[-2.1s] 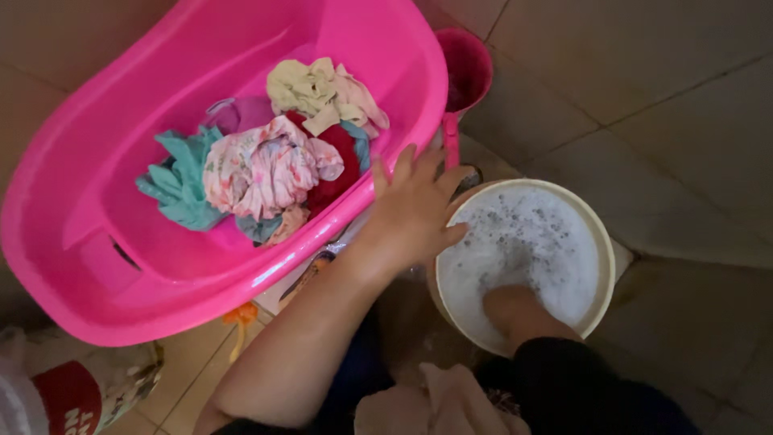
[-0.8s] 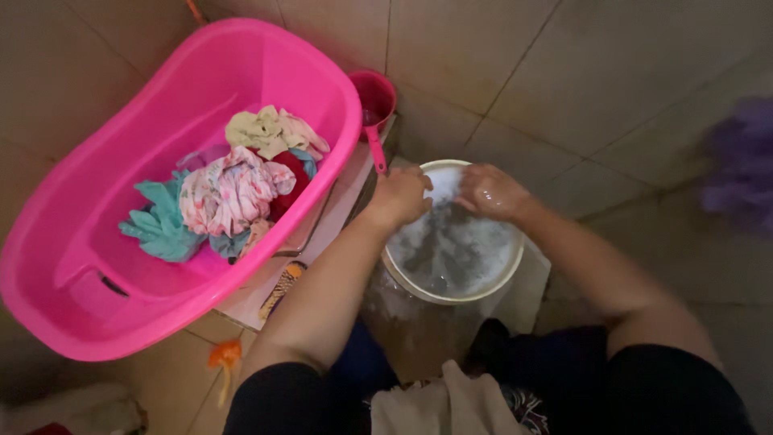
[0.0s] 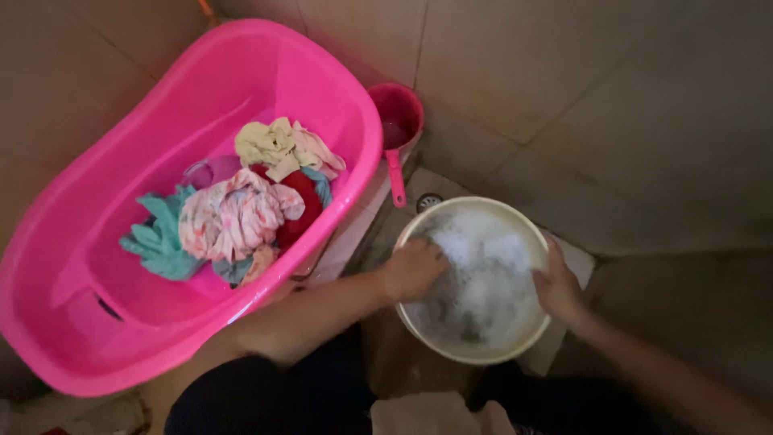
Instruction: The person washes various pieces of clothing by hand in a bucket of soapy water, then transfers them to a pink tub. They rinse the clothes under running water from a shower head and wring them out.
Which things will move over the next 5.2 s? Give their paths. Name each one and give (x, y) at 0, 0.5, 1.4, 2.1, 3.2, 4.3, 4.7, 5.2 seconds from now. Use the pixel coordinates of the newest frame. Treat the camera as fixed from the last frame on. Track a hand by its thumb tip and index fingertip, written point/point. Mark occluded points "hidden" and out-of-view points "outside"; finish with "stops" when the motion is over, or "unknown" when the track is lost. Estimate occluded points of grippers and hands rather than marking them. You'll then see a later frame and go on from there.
pink plastic tub: (193, 211) (193, 211) (193, 211) (193, 211) (208, 238) (248, 269) (265, 297) (478, 269)
cream wash bucket: (475, 280) (474, 278) (476, 280) (472, 257) (465, 241) (463, 257) hidden hidden
left hand: (429, 295)/(439, 274) (437, 288)/(437, 281) (446, 299)/(439, 290) (430, 276)/(430, 261) (247, 299)/(269, 290) (193, 397)/(196, 377) outside (379, 354)/(377, 345)
right hand: (535, 274)/(549, 239) (548, 285)/(555, 266) (537, 317)/(535, 322) (499, 338)/(503, 341) (473, 314)/(513, 296) (330, 335)/(338, 321) outside (517, 406)/(515, 399)

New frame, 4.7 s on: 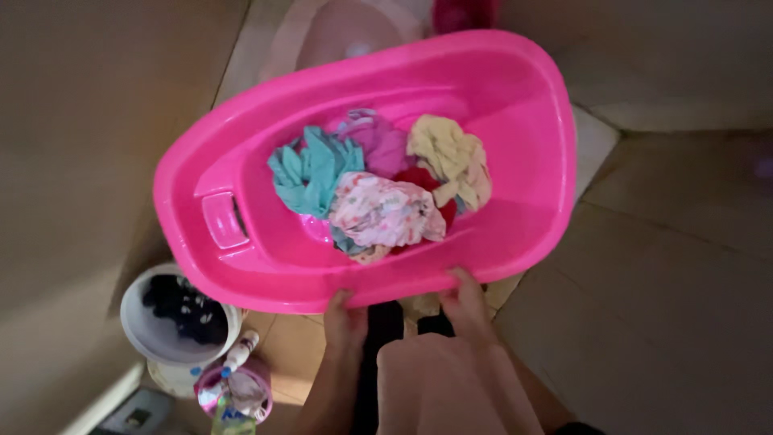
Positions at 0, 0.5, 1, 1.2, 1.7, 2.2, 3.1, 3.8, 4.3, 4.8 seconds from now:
pink plastic tub: (368, 175) (528, 150) (539, 134) (569, 134) stops
pink floral garment: (384, 210) (384, 210) (384, 210) (384, 210) (384, 210) (527, 168) (540, 154) (538, 171) (553, 153) (553, 142)
pale yellow garment: (448, 157) (448, 157) (448, 157) (448, 157) (448, 157) (448, 157) (448, 157) (586, 145) (635, 124) (635, 124)
left hand: (349, 290)/(346, 279) (455, 213)/(452, 207) (479, 214)/(431, 211) (558, 231)/(521, 208) (734, 238)/(741, 205) (569, 167)/(507, 130) (505, 160)/(492, 107) (535, 141)/(528, 95) (557, 101)/(544, 71) (578, 151)/(563, 99)
right hand: (453, 270)/(451, 266) (547, 242)/(545, 239) (711, 264)/(771, 285) outside outside (691, 180)/(726, 155) (580, 183)/(594, 152) (592, 158)/(592, 162) (614, 157)/(643, 129) (614, 156)/(605, 153)

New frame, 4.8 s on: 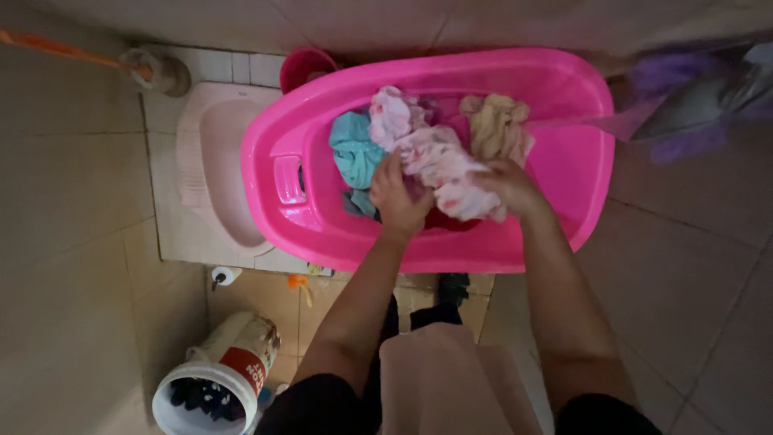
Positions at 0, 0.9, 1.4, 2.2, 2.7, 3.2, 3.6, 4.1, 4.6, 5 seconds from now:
white bucket of dark clothes: (213, 384) (213, 384) (213, 384) (213, 384) (213, 384) (213, 384) (213, 384) (213, 384) (213, 384) (231, 380)
pink floral garment: (437, 160) (450, 159) (450, 162) (463, 164) (448, 177) stops
left hand: (430, 187)/(396, 150) (462, 198)/(457, 160) (461, 182)/(457, 137) (449, 187)/(408, 159) (427, 263)/(402, 223) outside/(342, 407) outside outside (281, 434)/(277, 430) (291, 427)/(288, 423)
right hand: (470, 175)/(471, 165) (562, 90)/(537, 94) (518, 132)/(499, 133) (502, 193)/(511, 162) (458, 264)/(467, 214) outside/(420, 391) outside outside (274, 405)/(251, 401) (278, 394)/(262, 394)

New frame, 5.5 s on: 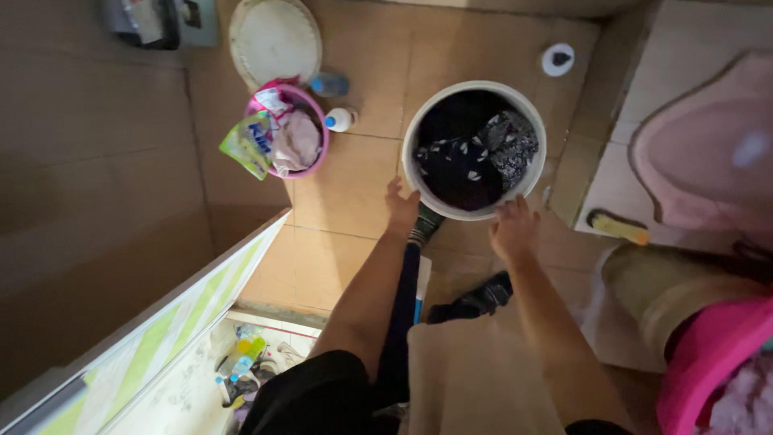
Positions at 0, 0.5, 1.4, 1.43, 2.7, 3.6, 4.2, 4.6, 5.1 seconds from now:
white bucket of dark clothes: (473, 150) (475, 159) (488, 247) (493, 253) (559, 378) (577, 381) (568, 382) (601, 427) (618, 433)
left hand: (419, 188)/(397, 173) (425, 177)/(402, 162) (421, 246)/(422, 228) (427, 250)/(428, 232) (544, 352)/(552, 337) (580, 351)/(590, 346) (571, 357)/(596, 345) (612, 403)/(626, 396) outside
right hand: (496, 226)/(498, 206) (519, 192)/(551, 173) (531, 299)/(539, 283) (534, 306)/(542, 291) (564, 423)/(569, 416) (554, 417)/(551, 411) (543, 408)/(549, 407) outside outside

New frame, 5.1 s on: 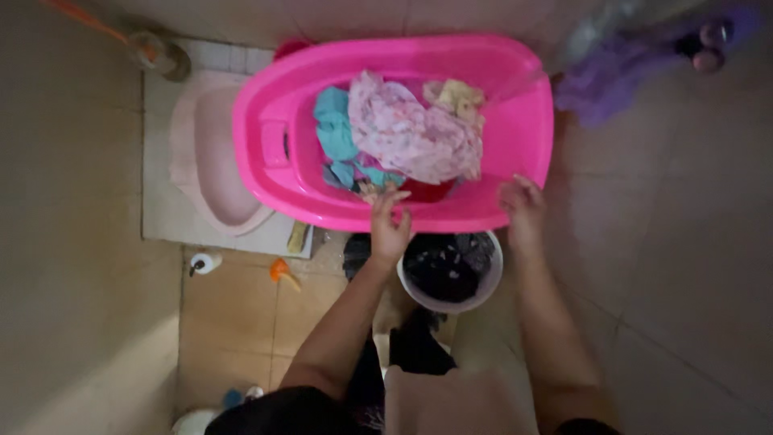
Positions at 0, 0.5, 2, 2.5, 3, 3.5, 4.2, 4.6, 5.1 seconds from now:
left hand: (403, 213)/(404, 198) (396, 171)/(398, 156) (474, 89)/(482, 92) (402, 140)/(364, 124) (383, 158)/(357, 146) (417, 196)/(410, 178) (419, 224)/(414, 200) (412, 231)/(408, 205) (433, 243)/(426, 208)
right hand: (514, 189)/(515, 178) (532, 72)/(495, 74) (504, 85)/(481, 95) (540, 66)/(514, 71) (461, 151)/(454, 161) (457, 204)/(457, 190) (520, 246)/(536, 208) (532, 263)/(549, 220) (532, 268)/(547, 222)

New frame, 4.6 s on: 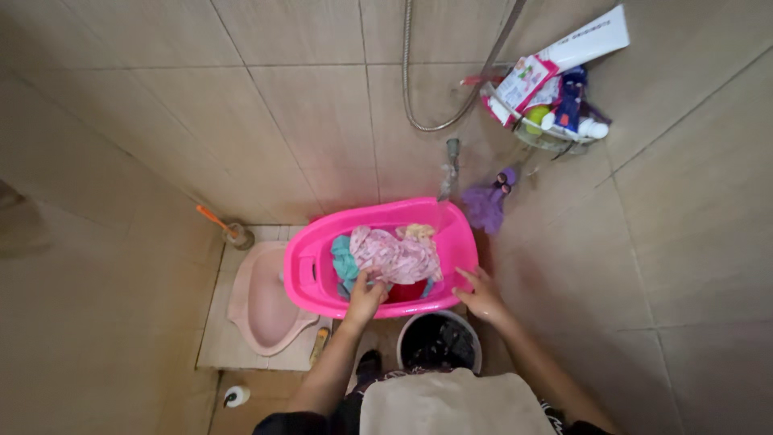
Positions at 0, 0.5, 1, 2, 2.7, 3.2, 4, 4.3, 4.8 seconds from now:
pink floral garment: (395, 255) (395, 255) (395, 255) (395, 255) (395, 255) (395, 255) (385, 245) (391, 237) (396, 248)
left hand: (384, 279)/(380, 267) (393, 279)/(388, 263) (399, 287)/(395, 272) (405, 282)/(401, 269) (381, 279)/(377, 267) (361, 288)/(355, 282) (360, 266)/(346, 262) (363, 271)/(335, 263) (375, 261)/(352, 259)
right hand: (453, 290)/(457, 266) (449, 288)/(452, 264) (446, 290)/(449, 264) (454, 285)/(455, 255) (455, 301)/(451, 275) (440, 304)/(438, 286) (393, 259)/(381, 247) (401, 251)/(401, 242) (388, 251)/(399, 233)

